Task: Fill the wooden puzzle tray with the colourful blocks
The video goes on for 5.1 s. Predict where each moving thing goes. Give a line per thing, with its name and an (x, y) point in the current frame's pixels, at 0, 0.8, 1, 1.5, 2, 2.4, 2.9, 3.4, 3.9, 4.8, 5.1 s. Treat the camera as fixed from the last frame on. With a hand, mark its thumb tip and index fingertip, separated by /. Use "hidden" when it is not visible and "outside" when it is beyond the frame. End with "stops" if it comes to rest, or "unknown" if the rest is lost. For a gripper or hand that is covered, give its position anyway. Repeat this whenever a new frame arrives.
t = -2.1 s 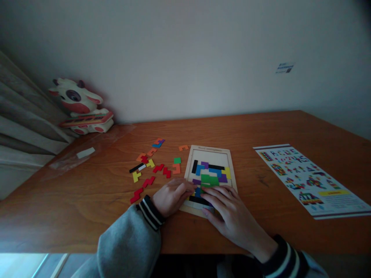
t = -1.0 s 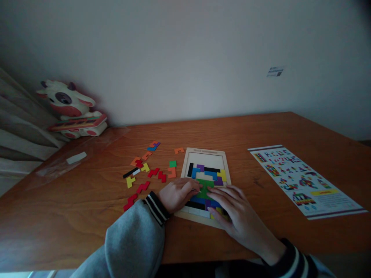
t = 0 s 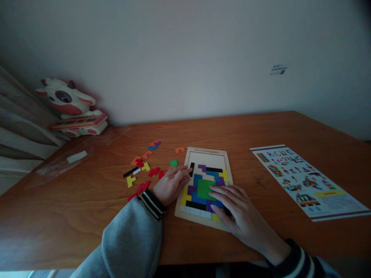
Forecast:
black bar block: (130, 172) (130, 172) (130, 172) (130, 172) (131, 172) (133, 172) (185, 169) (187, 175) (187, 179) stops
small white block: hidden hidden hidden (192, 185) (225, 169) (224, 168) (225, 169) (224, 170) (225, 170) (232, 173) (241, 177)
left hand: (188, 180)/(192, 178) (188, 185)/(191, 184) (189, 188)/(193, 187) (192, 189)/(189, 185) (137, 169)/(138, 163) (133, 173)/(133, 168) (183, 171)/(187, 170) (188, 176)/(191, 172) (181, 185)/(197, 179) (182, 186)/(194, 179) (184, 195)/(191, 176)
right hand: (216, 207)/(209, 196) (216, 206)/(209, 195) (218, 200)/(212, 188) (195, 189)/(192, 183) (227, 172)/(224, 170) (229, 171)/(227, 169) (229, 171)/(226, 170) (228, 172)/(225, 171) (228, 172)/(224, 170) (237, 176)/(234, 173) (246, 178)/(245, 175)

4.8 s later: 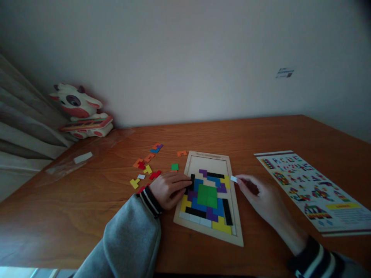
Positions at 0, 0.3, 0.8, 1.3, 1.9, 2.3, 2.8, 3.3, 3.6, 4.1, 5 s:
black bar block: (227, 212) (227, 212) (227, 212) (227, 212) (227, 212) (227, 212) (227, 212) (227, 212) (234, 201) (232, 202) (206, 169)
small white block: (234, 179) (244, 183) (244, 183) (244, 183) (244, 183) (244, 183) (244, 183) (244, 183) (244, 183) (244, 183) hidden
left hand: (183, 191)/(195, 184) (184, 201)/(192, 181) (187, 218)/(191, 176) (192, 220)/(200, 191) (194, 221)/(203, 192) (199, 221)/(210, 192) (200, 222)/(209, 196) (200, 222)/(209, 196) (201, 221)/(209, 196) (199, 222)/(209, 196) (203, 171)/(202, 168)
right hand: (239, 182)/(236, 179) (249, 185)/(248, 182) (234, 198)/(224, 184) (220, 219)/(208, 201) (216, 218)/(208, 195) (234, 213)/(226, 196) (235, 223)/(225, 214) (239, 223)/(226, 213) (242, 216)/(230, 204) (234, 208)/(226, 192) (211, 167)/(210, 165)

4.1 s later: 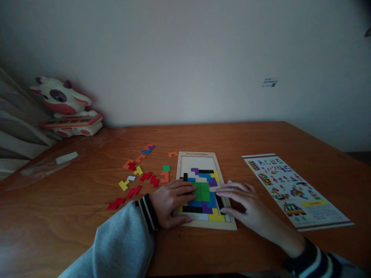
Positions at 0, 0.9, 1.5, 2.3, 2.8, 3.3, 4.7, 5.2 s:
black bar block: (220, 202) (196, 170) (168, 167) stops
left hand: (189, 223)/(198, 197) (194, 172)/(193, 170) (171, 170)/(173, 165) (202, 186)/(205, 177) (201, 193)/(204, 187) (199, 192)/(204, 187) (196, 182)/(200, 173) (197, 184)/(201, 180)
right hand: (222, 208)/(215, 193) (202, 168)/(201, 166) (210, 183)/(204, 179) (212, 183)/(204, 175) (214, 185)/(206, 176) (214, 188)/(209, 186) (212, 184)/(208, 181) (210, 186)/(204, 176)

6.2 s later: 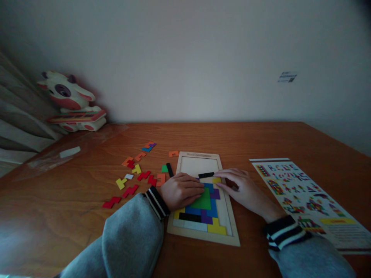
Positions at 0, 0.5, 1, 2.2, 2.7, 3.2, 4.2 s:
left hand: (200, 197)/(206, 192) (200, 196)/(205, 192) (200, 197)/(205, 193) (200, 196)/(206, 193) (200, 196)/(206, 193) (184, 173)/(190, 167) (178, 206)/(191, 194)
right hand: (219, 184)/(215, 177) (220, 186)/(214, 181) (220, 180)/(212, 173) (214, 181)/(206, 179) (214, 181)/(207, 180) (229, 170)/(224, 167) (215, 211)/(209, 194)

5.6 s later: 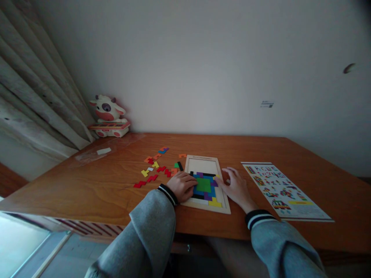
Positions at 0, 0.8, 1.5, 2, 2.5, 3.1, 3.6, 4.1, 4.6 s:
left hand: (193, 188)/(198, 185) (194, 189)/(198, 185) (194, 190)/(199, 186) (195, 189)/(199, 185) (210, 191)/(211, 178) (214, 202)/(216, 186) (211, 194)/(212, 185) (203, 178)/(205, 175) (187, 174)/(190, 171)
right hand: (218, 177)/(222, 170) (214, 196)/(210, 178) (212, 198)/(207, 183) (213, 195)/(209, 180) (233, 178)/(230, 170) (226, 181)/(224, 178) (227, 180)/(227, 177) (229, 173)/(229, 171) (225, 159)/(226, 156)

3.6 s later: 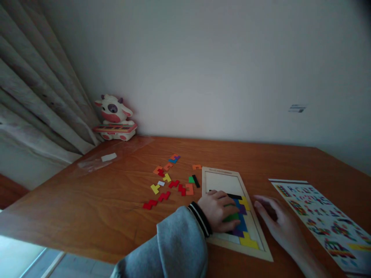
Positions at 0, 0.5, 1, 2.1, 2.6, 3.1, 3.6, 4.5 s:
red zigzag block: (182, 190) (182, 190) hidden (199, 206) (198, 205) (196, 199) (232, 188) (258, 232)
left hand: (241, 224)/(238, 210) (228, 201)/(230, 197) (208, 194)/(210, 190) (198, 213)/(203, 200) (196, 208)/(199, 202) (195, 202)/(195, 194) (229, 192)/(227, 190) (222, 200)/(232, 203)
right hand: (257, 204)/(255, 198) (262, 196)/(257, 192) (254, 177)/(253, 171) (252, 182)/(248, 179) (248, 184)/(245, 181) (249, 183)/(245, 180) (236, 193)/(231, 187) (256, 227)/(252, 223)

